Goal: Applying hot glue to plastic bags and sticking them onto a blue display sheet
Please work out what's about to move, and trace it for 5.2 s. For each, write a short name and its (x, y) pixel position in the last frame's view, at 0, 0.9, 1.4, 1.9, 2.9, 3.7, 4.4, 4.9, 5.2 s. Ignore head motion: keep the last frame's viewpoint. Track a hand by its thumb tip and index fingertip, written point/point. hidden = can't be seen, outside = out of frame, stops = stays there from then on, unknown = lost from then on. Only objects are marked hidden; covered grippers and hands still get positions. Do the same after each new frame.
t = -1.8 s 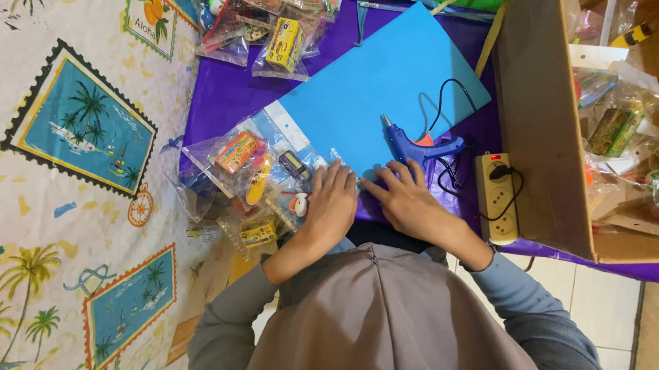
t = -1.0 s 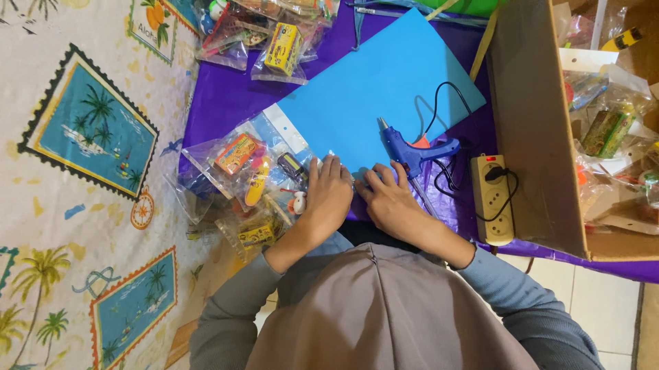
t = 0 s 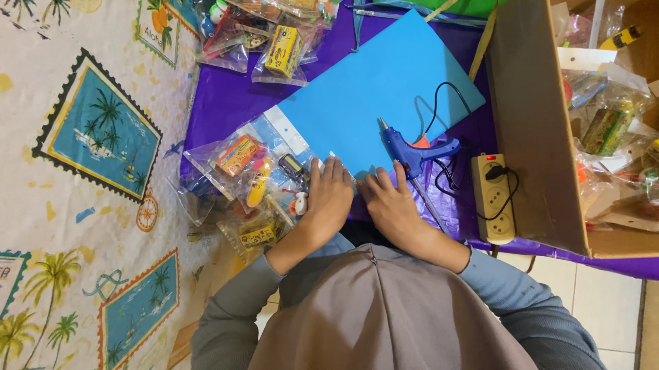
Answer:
left hand: (344, 182)/(345, 168) (349, 182)/(344, 168) (351, 186)/(345, 168) (351, 186)/(346, 169) (350, 187)/(347, 165) (548, 175)/(545, 173) (545, 175)/(575, 146) (564, 175)/(561, 147) (570, 173)/(564, 145)
right hand: (368, 195)/(360, 184) (372, 201)/(364, 186) (370, 206)/(362, 184) (376, 209)/(364, 184) (381, 215)/(374, 191) (607, 167)/(616, 142) (565, 175)/(553, 161) (562, 170)/(559, 169) (556, 165)/(554, 170)

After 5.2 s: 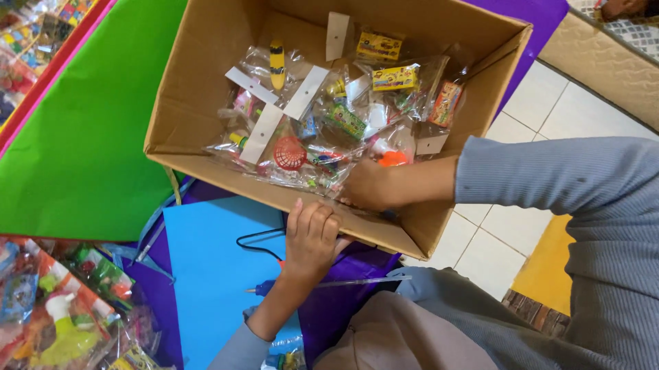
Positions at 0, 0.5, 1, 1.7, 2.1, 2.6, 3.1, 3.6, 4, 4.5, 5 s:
clear bag of small pink pieces: (343, 195) (340, 200) (345, 207) (343, 217) (342, 256) (315, 300) (277, 357) outside outside outside outside
left hand: (362, 231)/(336, 220) (361, 240)/(337, 223) (362, 239)/(338, 225) (329, 242)/(310, 218) (331, 265)/(294, 230) (302, 309)/(287, 291) (274, 359)/(267, 343) outside outside outside outside
right hand: (358, 196)/(363, 194) (362, 215)/(348, 210) (369, 230)/(336, 205) (362, 247)/(323, 216) (356, 264)/(319, 255) (331, 313)/(319, 303) (305, 369)/(286, 352) outside outside outside outside

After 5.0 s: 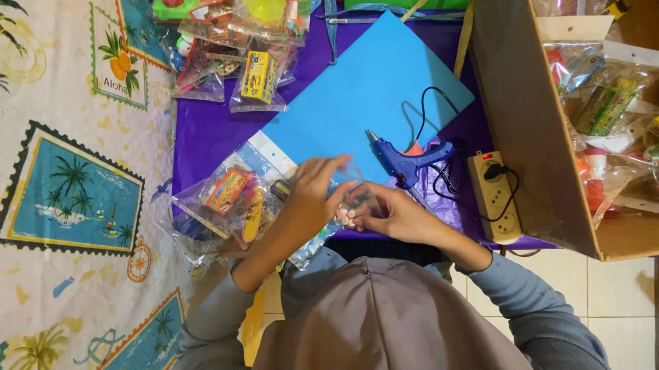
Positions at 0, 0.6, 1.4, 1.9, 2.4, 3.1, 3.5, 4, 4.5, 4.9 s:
blue hot glue gun: (397, 162) (396, 157) (394, 144) (355, 155) (342, 154) (341, 152) (335, 152) stops
clear bag of small pink pieces: (346, 202) (292, 185) (284, 191) (277, 197) (290, 202) (295, 201) stops
left hand: (353, 184)/(350, 160) (281, 154)/(290, 157) (282, 160)/(286, 156) (271, 168)/(276, 168) (280, 175)/(281, 166) (286, 183)/(285, 170) (282, 177)/(273, 163) (287, 176)/(278, 166) stops
right hand: (355, 223)/(345, 202) (425, 167)/(405, 146) (381, 168)/(375, 157) (343, 174)/(353, 171) (333, 172)/(343, 169) (330, 170)/(341, 168) stops

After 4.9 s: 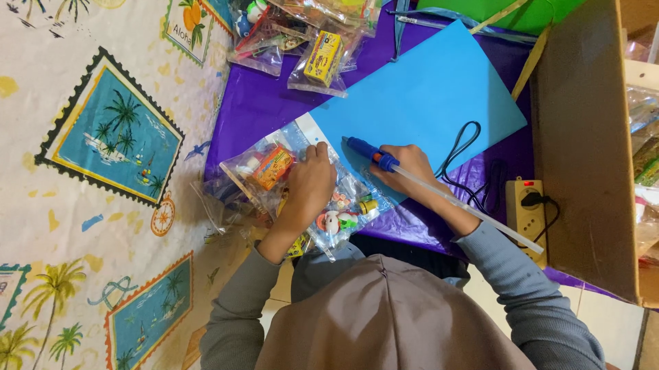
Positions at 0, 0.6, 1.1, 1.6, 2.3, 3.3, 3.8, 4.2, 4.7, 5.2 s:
blue hot glue gun: (374, 154) (374, 155) (374, 155) (374, 157) (375, 158) (374, 148) (390, 145) (387, 159) (374, 156) (375, 157)
clear bag of small pink pieces: (336, 191) (335, 192) (335, 191) (335, 192) (335, 192) (335, 191) (335, 190) (339, 178) stops
left hand: (330, 165)/(323, 154) (329, 165)/(322, 154) (329, 165)/(323, 154) (329, 165)/(323, 154) (328, 165)/(323, 153) (328, 166)/(323, 155) (328, 163)/(325, 152) (338, 148)/(337, 141) (337, 151)/(337, 138) (337, 151)/(340, 143)
right hand: (369, 169)/(386, 167) (370, 169)/(387, 169) (370, 168)/(386, 170) (371, 172)/(387, 171) (372, 171)/(388, 172) (369, 169)/(389, 171) (384, 165)/(389, 161) (370, 178)/(376, 171) (371, 173)/(375, 170) (372, 169)/(378, 169)

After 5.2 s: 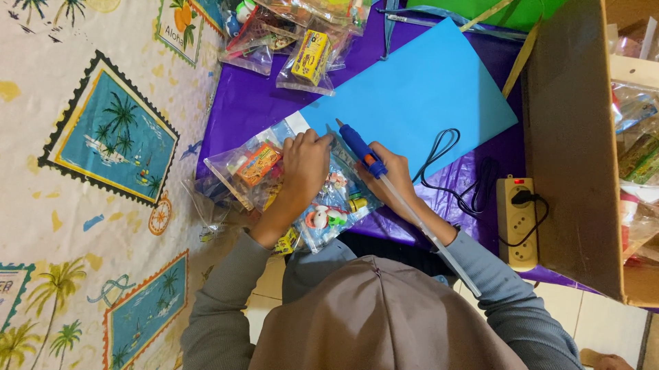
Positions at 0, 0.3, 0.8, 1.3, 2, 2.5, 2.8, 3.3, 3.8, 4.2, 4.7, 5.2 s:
blue hot glue gun: (364, 152) (363, 151) (364, 150) (364, 150) (367, 144) (367, 132) (395, 157) (377, 168) (371, 163) stops
clear bag of small pink pieces: (334, 171) (334, 170) (337, 170) (339, 173) (337, 170) (337, 172) (333, 169) (330, 162) (327, 156) stops
left hand: (327, 148)/(330, 139) (328, 150)/(332, 139) (340, 158)/(334, 137) (344, 164)/(341, 143) (357, 184)/(337, 146) (344, 173)/(335, 150) (333, 162)/(334, 150) (331, 145)/(334, 155) (327, 135)/(327, 155) (323, 134)/(327, 153) (328, 130)/(325, 151) (329, 132)/(327, 150)
right hand: (361, 164)/(367, 164) (361, 164)/(368, 164) (363, 166)/(369, 163) (363, 166)/(368, 165) (358, 166)/(362, 159) (348, 155)/(354, 154) (383, 170)/(389, 173) (371, 183)/(380, 179) (366, 178)/(377, 173) stops

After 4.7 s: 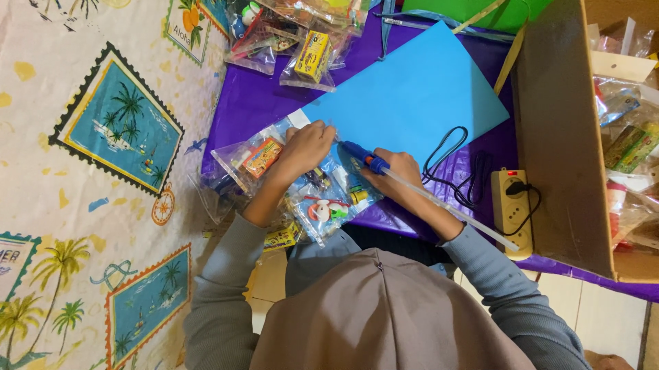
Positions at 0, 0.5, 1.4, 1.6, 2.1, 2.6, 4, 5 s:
blue hot glue gun: (367, 157) (367, 157) (367, 157) (367, 157) (368, 157) (365, 147) (409, 149) (409, 149)
clear bag of small pink pieces: (328, 149) (329, 149) (329, 149) (329, 149) (329, 150) (330, 151) (345, 168) (343, 175)
left hand: (328, 126)/(326, 146) (329, 127)/(328, 146) (330, 128)/(327, 146) (328, 128)/(328, 146) (328, 127)/(329, 146) (329, 131)/(329, 145) (347, 164)/(339, 141) (353, 168)/(339, 144)
right hand: (364, 173)/(377, 168) (364, 172)/(378, 169) (363, 172)/(379, 172) (364, 171)/(380, 172) (364, 171)/(380, 172) (365, 163)/(378, 166) (361, 169)/(350, 152) (481, 171)/(491, 135)

